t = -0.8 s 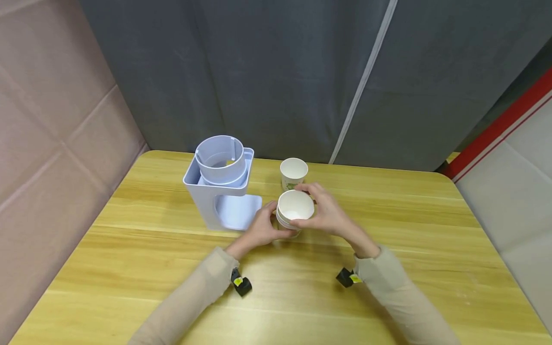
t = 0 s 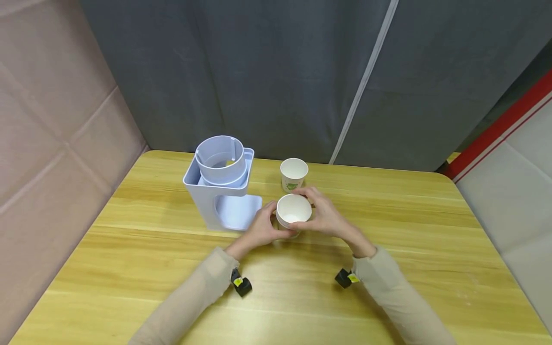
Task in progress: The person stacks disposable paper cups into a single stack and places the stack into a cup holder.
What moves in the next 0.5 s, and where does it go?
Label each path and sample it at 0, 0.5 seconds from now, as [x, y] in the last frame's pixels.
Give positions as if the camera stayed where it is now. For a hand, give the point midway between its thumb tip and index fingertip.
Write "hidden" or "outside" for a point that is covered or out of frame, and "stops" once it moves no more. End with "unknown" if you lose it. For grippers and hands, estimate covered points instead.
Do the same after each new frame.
right hand: [292, 209] [312, 179]

